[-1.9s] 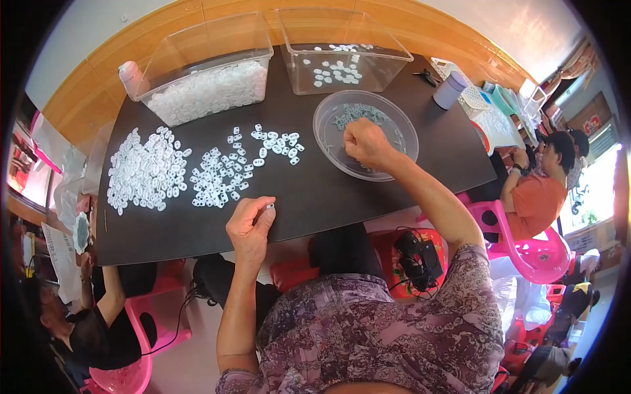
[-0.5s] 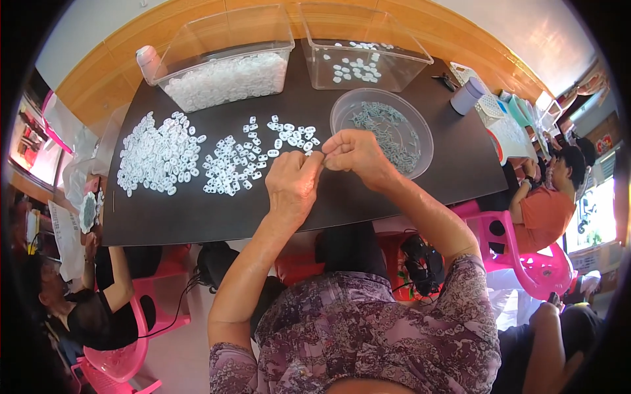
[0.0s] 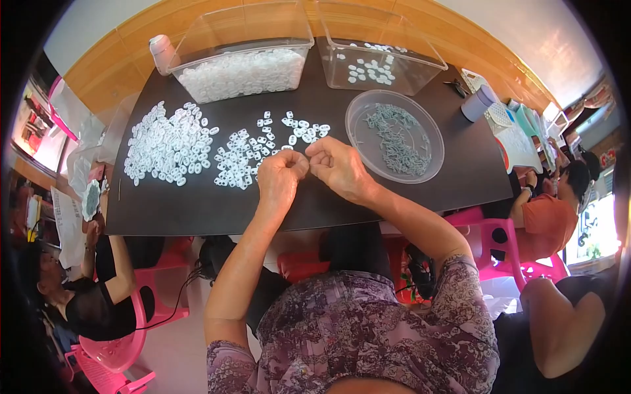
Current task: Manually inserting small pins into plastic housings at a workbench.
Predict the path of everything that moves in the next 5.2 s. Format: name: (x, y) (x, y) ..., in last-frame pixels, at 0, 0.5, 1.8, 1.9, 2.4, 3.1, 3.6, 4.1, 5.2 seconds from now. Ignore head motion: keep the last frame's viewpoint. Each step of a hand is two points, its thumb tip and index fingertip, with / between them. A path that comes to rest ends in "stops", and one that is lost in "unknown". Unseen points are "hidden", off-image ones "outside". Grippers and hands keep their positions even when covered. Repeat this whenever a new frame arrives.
white plastic housing: hidden hidden hidden hidden (286, 206) (279, 211) (277, 213) (273, 211) (273, 198)
small grey pin: hidden hidden hidden hidden (291, 203) (286, 209) (284, 211) hidden (279, 195)
left hand: (304, 163)/(305, 165) (287, 168)/(287, 169) (289, 192)/(291, 196) (290, 194)/(292, 196) (283, 203)/(285, 202) (279, 209)/(282, 208) (278, 212)/(281, 213) (275, 211)/(278, 212) (272, 198)/(275, 195)
right hand: (314, 166)/(313, 155) (315, 149)/(311, 146) (300, 196)/(298, 191) (301, 197)/(298, 194) (300, 204)/(298, 201) (294, 210)/(292, 208) (292, 213)/(289, 213) (286, 212)/(284, 211) (298, 175)/(295, 170)

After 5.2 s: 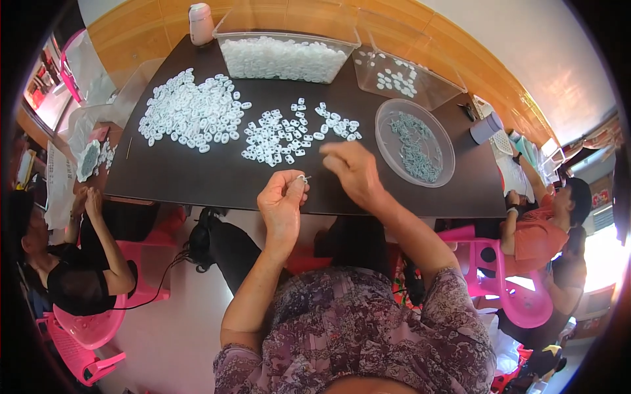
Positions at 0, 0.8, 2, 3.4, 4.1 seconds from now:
white plastic housing: (302, 179) (303, 178) (301, 188) (301, 190) (304, 195)
white oval plastic piece with holes: (318, 136) (327, 159) (317, 183) (307, 186) (307, 190)
left hand: (301, 178)/(304, 177) (302, 178)/(303, 175) (301, 188)/(303, 182) (304, 191)/(304, 183) (306, 194)/(305, 181)
right hand: (328, 162)/(326, 157) (334, 156)/(329, 153) (321, 181)/(316, 175) (314, 187)/(309, 181) (316, 188)/(311, 185)

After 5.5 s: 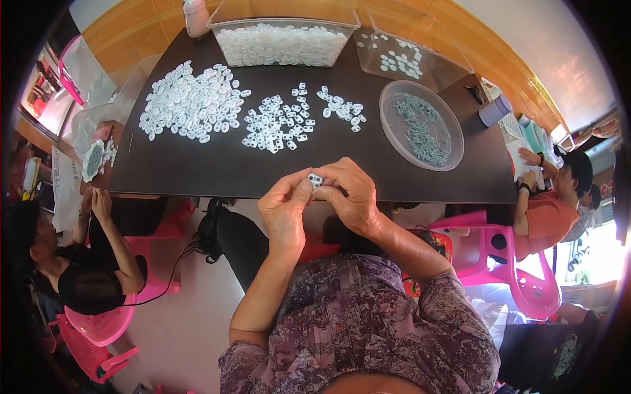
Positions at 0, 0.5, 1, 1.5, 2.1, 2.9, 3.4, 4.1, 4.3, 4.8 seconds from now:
white plastic housing: (314, 183) (313, 187) (310, 188) (309, 190) (309, 192) (309, 197) (321, 181) hidden hidden hidden
white oval plastic piece with holes: (315, 179) (313, 183) (310, 185) (309, 187) (309, 190) (309, 195) (321, 179) hidden hidden hidden
left hand: (308, 180)/(309, 171) (307, 187)/(307, 173) (300, 189)/(304, 180) (297, 193)/(302, 184) (296, 192)/(302, 188) (300, 199)/(304, 192) (305, 184)/(309, 169) (322, 137)/(325, 130) (327, 143)/(329, 138) (314, 150)/(316, 144)
right hand: (321, 188)/(317, 172) (318, 193)/(316, 177) (314, 193)/(316, 177) (309, 194)/(313, 180) (311, 193)/(312, 182) (306, 200)/(312, 189) (326, 184)/(330, 172) (385, 66)/(384, 59) (347, 118)/(347, 117) (341, 125)/(342, 123)

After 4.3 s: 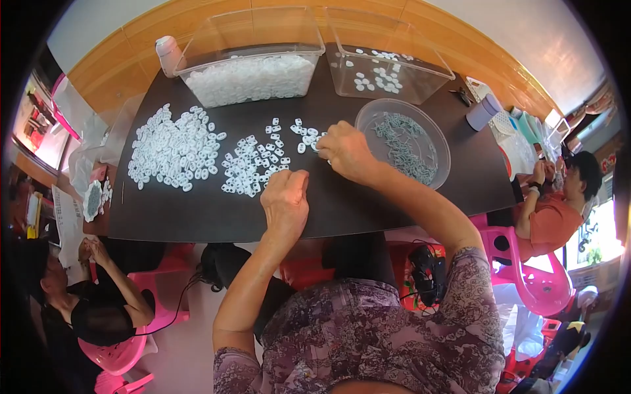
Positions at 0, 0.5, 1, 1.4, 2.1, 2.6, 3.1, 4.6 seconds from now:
white plastic housing: hidden hidden hidden hidden (297, 207) (293, 214) (291, 219) (287, 221)
left hand: (304, 180)/(305, 176) (292, 189)/(292, 183) (329, 163)/(328, 161) (332, 160)/(326, 157) (296, 205)/(298, 204) (293, 214)/(295, 212) (293, 220)/(296, 221) (286, 223)/(290, 221)
right hand: (323, 150)/(323, 148) (320, 156)/(320, 154) (349, 136)/(350, 129) (361, 148)/(363, 138) (315, 208)/(311, 199) (304, 215)/(301, 204) (299, 220)/(298, 210) (296, 218)/(296, 217)

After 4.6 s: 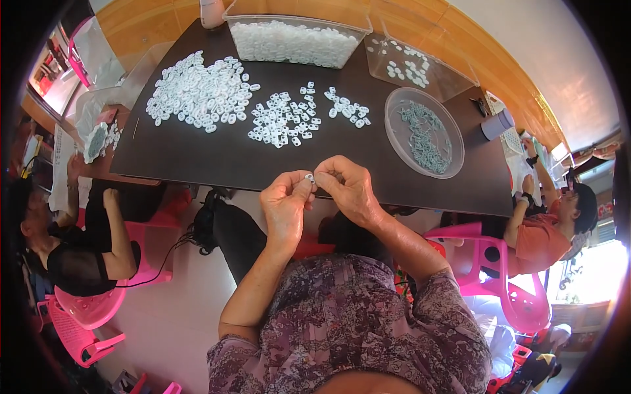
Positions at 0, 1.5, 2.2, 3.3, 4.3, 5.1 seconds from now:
white plastic housing: (310, 177) (298, 168) (298, 169) (302, 176) (305, 177) (308, 176)
white oval plastic piece with holes: (333, 112) (333, 112) (321, 152) (310, 166) (310, 172) (309, 171)
left hand: (309, 179)/(312, 178) (299, 169)/(301, 168) (299, 169)/(300, 165) (304, 176)/(304, 173) (308, 178)/(307, 167) (301, 175)/(302, 163)
right hand: (319, 177)/(318, 176) (334, 125)/(336, 124) (326, 151)/(324, 147) (317, 166)/(315, 160) (318, 173)/(314, 169) (314, 186)/(310, 165)

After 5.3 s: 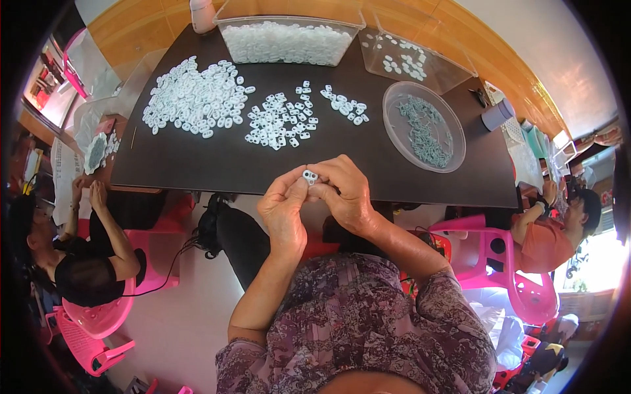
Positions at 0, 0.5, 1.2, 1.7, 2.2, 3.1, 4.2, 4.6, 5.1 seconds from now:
white plastic housing: (310, 179) (310, 183) (308, 185) (305, 184) (305, 186) (331, 148) hidden hidden hidden
white oval plastic piece with holes: (310, 176) (310, 180) (308, 183) (305, 182) (305, 184) (331, 147) hidden hidden hidden
left hand: (301, 179)/(304, 168) (303, 183)/(305, 170) (300, 186)/(301, 177) (295, 187)/(297, 175) (295, 190)/(299, 178) (301, 174)/(297, 155) (304, 161)/(301, 154) stops
right hand: (317, 186)/(313, 166) (316, 193)/(314, 174) (310, 191)/(311, 173) (308, 192)/(308, 172) (306, 188)/(310, 174) (336, 153)/(338, 146) (327, 96)/(319, 91) (338, 100)/(332, 96) (343, 110)/(340, 107)

